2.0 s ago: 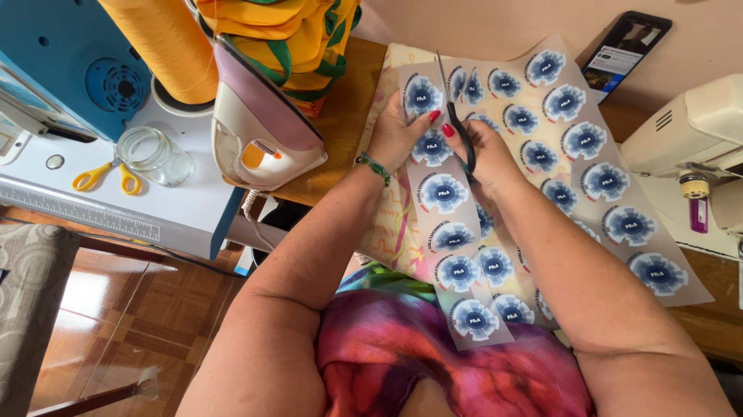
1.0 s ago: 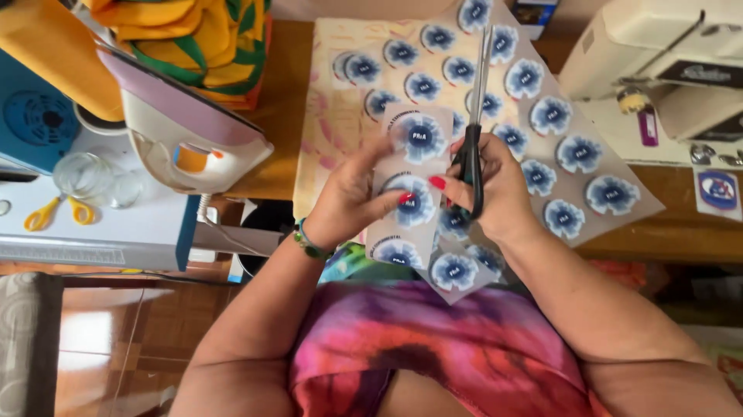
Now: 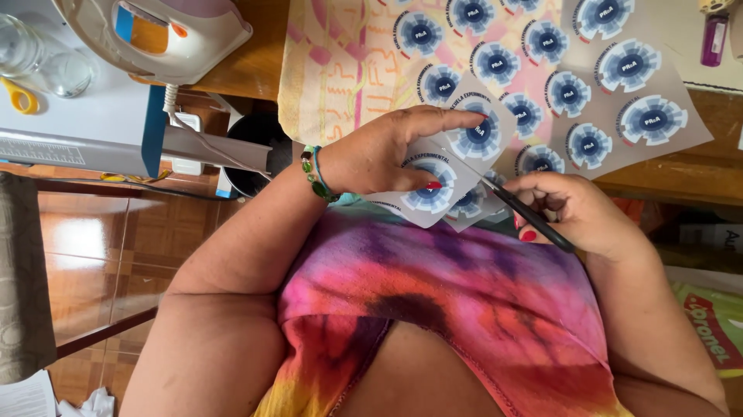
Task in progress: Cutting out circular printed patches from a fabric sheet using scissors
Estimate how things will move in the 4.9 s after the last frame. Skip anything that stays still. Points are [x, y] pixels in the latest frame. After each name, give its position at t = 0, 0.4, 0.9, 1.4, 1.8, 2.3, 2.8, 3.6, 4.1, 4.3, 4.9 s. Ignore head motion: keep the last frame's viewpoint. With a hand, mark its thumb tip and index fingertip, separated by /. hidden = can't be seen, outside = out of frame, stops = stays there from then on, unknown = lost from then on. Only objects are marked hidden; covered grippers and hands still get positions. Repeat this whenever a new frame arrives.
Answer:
black-handled scissors: [499, 192] [497, 193] [495, 194] [493, 196] [494, 194] [536, 155] [596, 128] [518, 189] [507, 186] [505, 185] [496, 188]
strip of blue printed patches: [447, 168] [446, 168] [445, 173] [447, 184] [446, 189] [452, 177] [491, 153] [461, 142] [457, 153] [455, 152] [457, 170]
cut blue printed patch: hidden hidden hidden hidden hidden [493, 75] [423, 44] stops
left hand: [437, 185]/[480, 121] [437, 187]/[480, 123] [435, 175]/[465, 126] [442, 184]/[475, 134] [443, 186]/[479, 130] [465, 126]/[478, 63] [466, 194]/[488, 98] [445, 152]/[474, 110] [441, 157]/[477, 114] [444, 161]/[475, 115] [451, 182]/[483, 130]
right hand: [521, 233]/[506, 189] [517, 235]/[505, 192] [523, 238]/[510, 201] [511, 239]/[500, 198] [511, 240]/[501, 198] [481, 184]/[509, 153] [524, 160]/[562, 135] [533, 235]/[523, 185] [522, 228]/[513, 184] [521, 229]/[514, 188] [511, 236]/[507, 195]

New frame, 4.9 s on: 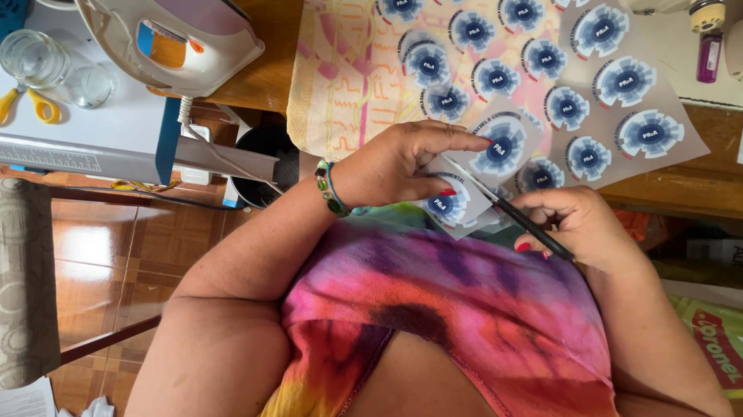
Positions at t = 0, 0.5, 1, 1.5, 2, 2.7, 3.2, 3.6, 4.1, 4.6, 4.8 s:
black-handled scissors: [500, 202] [538, 189] [551, 183] [620, 131] [545, 211] [507, 197] [501, 196] [502, 198] [528, 211] [556, 174] [558, 175]
strip of blue printed patches: [462, 183] [471, 213] [468, 203] [503, 173] [451, 147] [460, 164] [461, 177] [456, 183] [435, 182] [468, 201] [470, 203]
cut blue printed patch: hidden [518, 140] [425, 65] [425, 67] [425, 67] [425, 67] [425, 67] [425, 67] [425, 67] [425, 67] hidden
cut blue printed patch: hidden hidden hidden hidden hidden hidden hidden hidden [482, 113] [480, 87] [432, 61]
left hand: [456, 194]/[487, 145] [485, 201]/[504, 141] [416, 93]/[421, 65] [466, 180]/[498, 143] [451, 163]/[469, 108] [451, 179]/[482, 122] [456, 190]/[492, 135] [454, 177]/[486, 134] [443, 164]/[469, 107] [455, 136]/[467, 79] [424, 89]/[431, 56]
right hand: [515, 249]/[511, 208] [501, 214]/[521, 179] [511, 213]/[535, 188] [551, 170]/[589, 134] [559, 259]/[549, 205] [521, 240]/[515, 197] [516, 236]/[510, 200] [518, 233]/[511, 203] [533, 251]/[528, 205] [503, 204]/[531, 173] [506, 208]/[533, 176]

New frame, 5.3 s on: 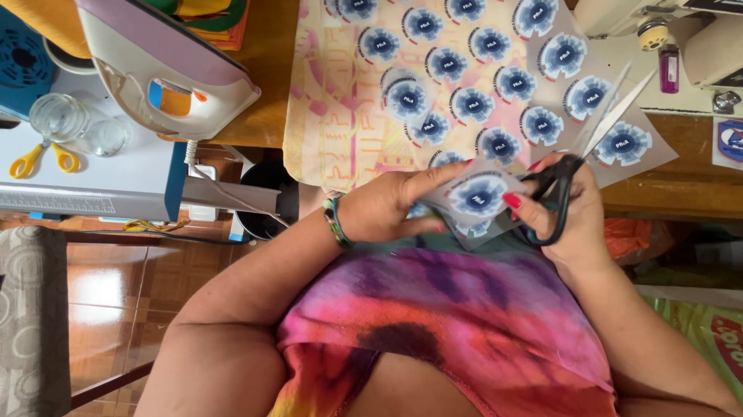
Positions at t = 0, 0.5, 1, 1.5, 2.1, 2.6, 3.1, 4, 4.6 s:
black-handled scissors: [572, 162] [528, 203] [487, 214] [484, 211] [484, 211] [482, 214] [484, 217] [522, 191] [531, 178]
strip of blue printed patches: [470, 200] [422, 167] [437, 178] [440, 177] [439, 178] [441, 193] [436, 208] [448, 219] [457, 225]
cut blue printed patch: hidden hidden hidden hidden hidden hidden hidden [441, 119] [394, 103]
left hand: [445, 228]/[469, 162] [409, 181]/[428, 130] [419, 191]/[450, 141] [423, 195]/[449, 142] [428, 196]/[448, 139] [435, 207]/[459, 149] [433, 195]/[459, 147] [430, 158]/[428, 113] [439, 333]/[521, 314]
right hand: [509, 196]/[537, 172] [537, 250]/[532, 209] [499, 251]/[491, 214] [496, 250]/[490, 212] [497, 251]/[496, 220] [494, 256]/[492, 219] [495, 259]/[492, 223] [480, 220]/[499, 197] [485, 228]/[503, 204]

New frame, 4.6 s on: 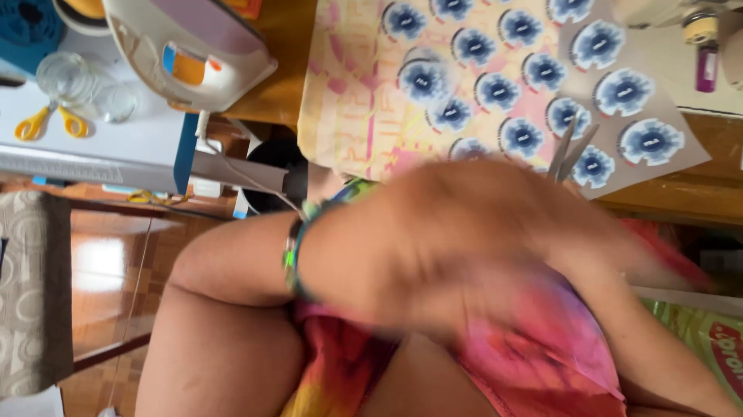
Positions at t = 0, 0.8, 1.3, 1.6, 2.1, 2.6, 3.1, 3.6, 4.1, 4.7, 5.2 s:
black-handled scissors: [557, 171] [559, 198] [558, 195] [572, 191] [573, 193] [670, 164] [651, 140] [537, 208] [499, 204] stops
strip of blue printed patches: [473, 215] [483, 223] [477, 223] [479, 212] [482, 215] [519, 190] [501, 196] [447, 143] [463, 165] [462, 164] [469, 176]
left hand: [491, 328]/[577, 313] outside/[709, 392] outside/[710, 354] outside/[662, 346] [595, 406]/[659, 332] [535, 197]/[580, 108] [485, 214]/[521, 170] [444, 150]/[463, 107] [454, 171]/[484, 131] [454, 171]/[485, 129] [460, 183]/[493, 139]
right hand: [503, 220]/[524, 196] [512, 231]/[531, 204] [506, 228]/[528, 200] [515, 220]/[537, 193] [520, 222]/[545, 193] [571, 192]/[608, 167] [564, 170]/[589, 152] [539, 252]/[539, 205] [506, 249]/[503, 205] stops

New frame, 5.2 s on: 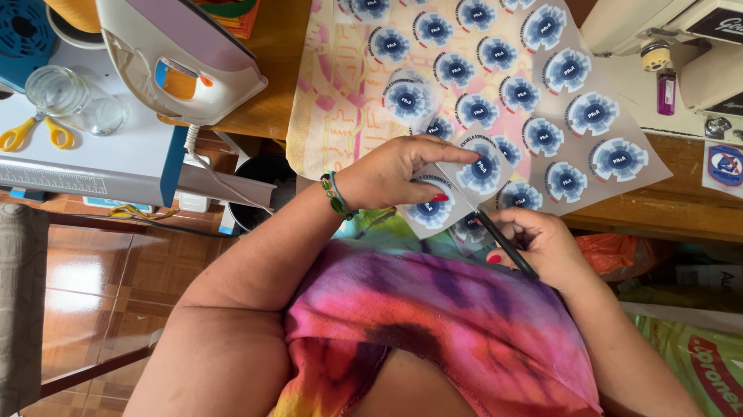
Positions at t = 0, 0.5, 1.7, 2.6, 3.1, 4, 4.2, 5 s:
black-handled scissors: [482, 217] [481, 220] [514, 205] [591, 189] [659, 138] [638, 112] stops
large sheet of blue printed patches: [520, 108] [520, 108] [520, 108] [520, 108] [520, 108] [520, 108] [520, 108] [505, 66]
stack of cut blue patches: hidden hidden [407, 106] [400, 109] [402, 102] [380, 110] [382, 110] [340, 83]
left hand: [444, 196]/[474, 154] [445, 200]/[478, 152] [413, 104]/[420, 67] [409, 127]/[414, 75] [407, 109]/[422, 76] [372, 120]/[349, 82] [377, 113]/[365, 92] [325, 74]/[311, 46]
right hand: [486, 259]/[486, 222] [488, 258]/[489, 227] [510, 248]/[518, 210] [574, 217]/[594, 184] [664, 160]/[674, 136] [398, 124]/[400, 103] [391, 126]/[396, 99] [421, 117]/[430, 114]

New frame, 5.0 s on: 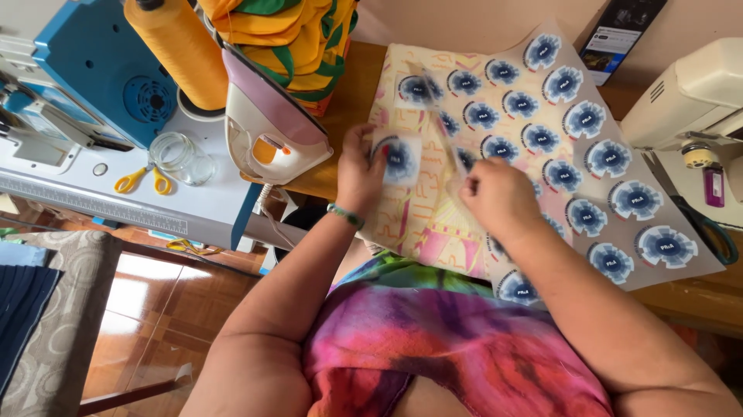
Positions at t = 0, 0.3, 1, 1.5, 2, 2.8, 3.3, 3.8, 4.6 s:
black-handled scissors: [680, 203] [680, 203] [680, 203] [675, 202] [675, 233] [670, 356] [578, 298] [583, 309] [569, 285]
large sheet of blue printed patches: [546, 156] [565, 165] [533, 173] [510, 163] [513, 174] [524, 163] [540, 149] [541, 152] [531, 158]
stack of cut blue patches: [395, 158] [412, 89] [411, 99] stops
left hand: [382, 149]/[373, 127] [398, 79]/[390, 58] [453, 192]/[438, 142] [437, 162]/[442, 125] [438, 259]/[428, 251] [505, 228]/[525, 215] [524, 206]/[545, 202] [512, 194]/[538, 190] [523, 210]/[545, 213]
right hand: [465, 190]/[473, 189] [504, 188]/[504, 190] [577, 201]/[574, 194] [691, 244]/[704, 235] [698, 282]/[711, 250] [640, 399]/[646, 348] [573, 336]/[582, 301] [580, 343]/[584, 311] [564, 323]/[572, 290]

